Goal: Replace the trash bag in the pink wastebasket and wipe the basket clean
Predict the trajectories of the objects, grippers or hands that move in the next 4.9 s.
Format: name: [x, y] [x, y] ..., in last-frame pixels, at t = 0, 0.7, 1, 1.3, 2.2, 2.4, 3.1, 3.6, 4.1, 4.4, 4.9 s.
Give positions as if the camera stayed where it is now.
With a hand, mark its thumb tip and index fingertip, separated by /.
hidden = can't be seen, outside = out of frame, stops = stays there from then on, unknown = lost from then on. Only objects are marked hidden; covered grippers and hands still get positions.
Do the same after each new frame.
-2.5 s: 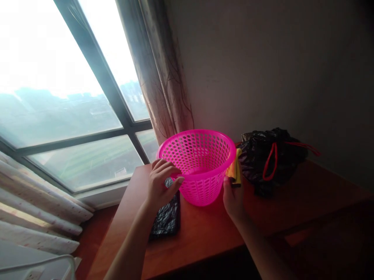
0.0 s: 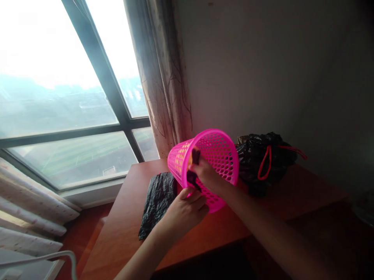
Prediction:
pink plastic wastebasket: [205, 168] [214, 166] [204, 164] [203, 157] [204, 158] [205, 158] [205, 156] [207, 156] [205, 155] [204, 157] [204, 158]
yellow and black cleaning cloth: [193, 166] [194, 145] [215, 141] [219, 176] [231, 164] [229, 169] [218, 181] [218, 187] [225, 170] [219, 186] [218, 190]
left hand: [205, 208]/[201, 210] [200, 197]/[197, 204] [190, 194]/[190, 201] [193, 187]/[195, 191] [207, 165]/[203, 164] [208, 165]/[204, 165] [208, 165]/[204, 164] [207, 164]/[204, 165] [204, 165]/[200, 166] [197, 167]/[194, 167] [209, 164]/[208, 154]
right hand: [194, 164]/[193, 162] [198, 155]/[189, 158] [218, 152]/[209, 152] [227, 179]/[217, 180] [229, 178]/[230, 168] [221, 179]/[223, 169] [221, 174]/[217, 174] [222, 180]/[219, 180] [231, 163]/[228, 157] [224, 178]/[223, 176] [222, 181]/[221, 179]

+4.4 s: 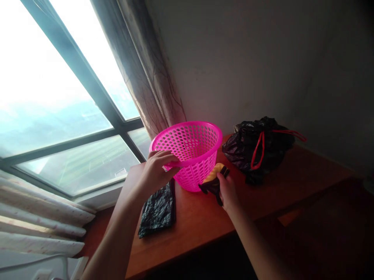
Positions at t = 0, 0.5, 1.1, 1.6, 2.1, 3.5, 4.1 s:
pink plastic wastebasket: [189, 155] [187, 156] [182, 153] [183, 155] [187, 156] [185, 161] [183, 161]
yellow and black cleaning cloth: [213, 180] [212, 184] [208, 175] [212, 163] [212, 187] [214, 167] [213, 190]
left hand: [182, 166]/[180, 166] [192, 161]/[192, 150] [204, 155]/[202, 156] [189, 165]/[200, 157] [169, 162]/[182, 160] [153, 153]/[150, 160] [165, 148]/[173, 143]
right hand: [216, 172]/[216, 169] [214, 175]/[215, 173] [210, 171]/[212, 164] [214, 157]/[216, 150] [215, 180]/[215, 177] [220, 159]/[221, 150] [216, 184]/[217, 178]

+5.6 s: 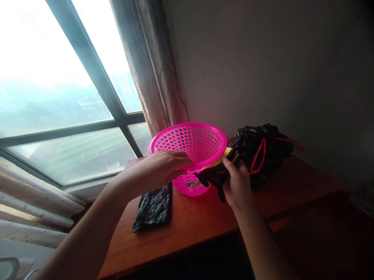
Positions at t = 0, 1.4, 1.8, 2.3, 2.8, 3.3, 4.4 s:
yellow and black cleaning cloth: [216, 170] [211, 186] [211, 190] [205, 168] [205, 189] [214, 162] [222, 159]
left hand: [186, 172]/[198, 168] [160, 157]/[175, 159] [158, 156]/[180, 151] [202, 157]/[204, 155] [200, 162]/[206, 157] [190, 163]/[196, 160] [165, 158]/[181, 156]
right hand: [223, 159]/[224, 151] [215, 179]/[217, 175] [214, 183]/[216, 179] [211, 161]/[212, 155] [209, 182]/[212, 178] [221, 155]/[224, 148] [227, 149]/[229, 143]

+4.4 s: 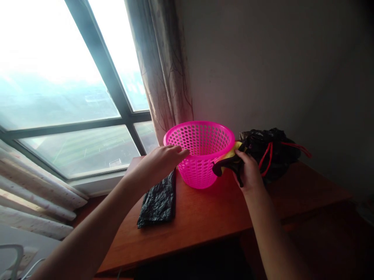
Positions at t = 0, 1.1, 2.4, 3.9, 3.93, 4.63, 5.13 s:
yellow and black cleaning cloth: [228, 160] [222, 195] [227, 195] [235, 191] stops
empty black trash bag: [158, 198] [158, 198] [158, 198] [161, 197] [162, 197] [145, 225] [149, 208]
left hand: [173, 157]/[188, 156] [171, 157]/[183, 155] [174, 158]/[184, 155] [151, 201]/[148, 192] [152, 201]/[148, 192] [127, 215]/[134, 205] [130, 206]/[135, 203]
right hand: [234, 150]/[235, 145] [223, 190]/[219, 179] [225, 184]/[218, 178] [211, 205]/[205, 198] [211, 205]/[205, 198] [166, 197]/[157, 191] [147, 168]/[145, 170]

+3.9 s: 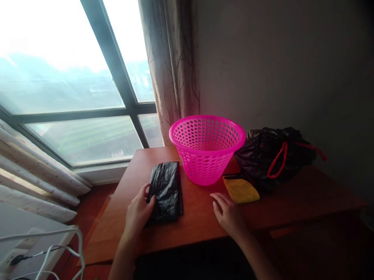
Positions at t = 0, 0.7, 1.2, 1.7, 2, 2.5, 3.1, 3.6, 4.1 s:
empty black trash bag: [165, 191] [147, 219] [151, 202] [162, 216] [161, 208] [167, 213] [165, 219] [167, 217] [168, 216]
left hand: [155, 195]/[151, 185] [131, 207]/[137, 197] [133, 198]/[138, 195] [155, 205]/[155, 194] [162, 207]/[158, 194] [162, 205]/[158, 191] [151, 205]/[159, 192] [160, 204]/[160, 194] [162, 205]/[164, 197]
right hand: [216, 203]/[209, 196] [171, 192]/[161, 185] [152, 161]/[150, 163] [158, 185]/[160, 175] [150, 215]/[158, 193] [181, 190]/[174, 181] [158, 203]/[167, 199] [172, 191]/[168, 196] [174, 188]/[169, 191]

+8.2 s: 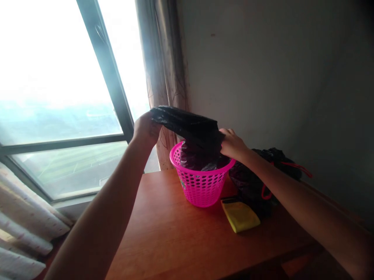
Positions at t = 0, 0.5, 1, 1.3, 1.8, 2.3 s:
pink plastic wastebasket: [203, 173] [203, 173] [191, 176] [188, 178] stops
empty black trash bag: [196, 138] [198, 145] [201, 147] [197, 147] [189, 159] [192, 156]
right hand: [217, 144]/[213, 137] [219, 152]/[216, 155] [221, 150]/[219, 150] [223, 144]/[222, 147] [174, 140]/[171, 137] [170, 118]/[178, 128]

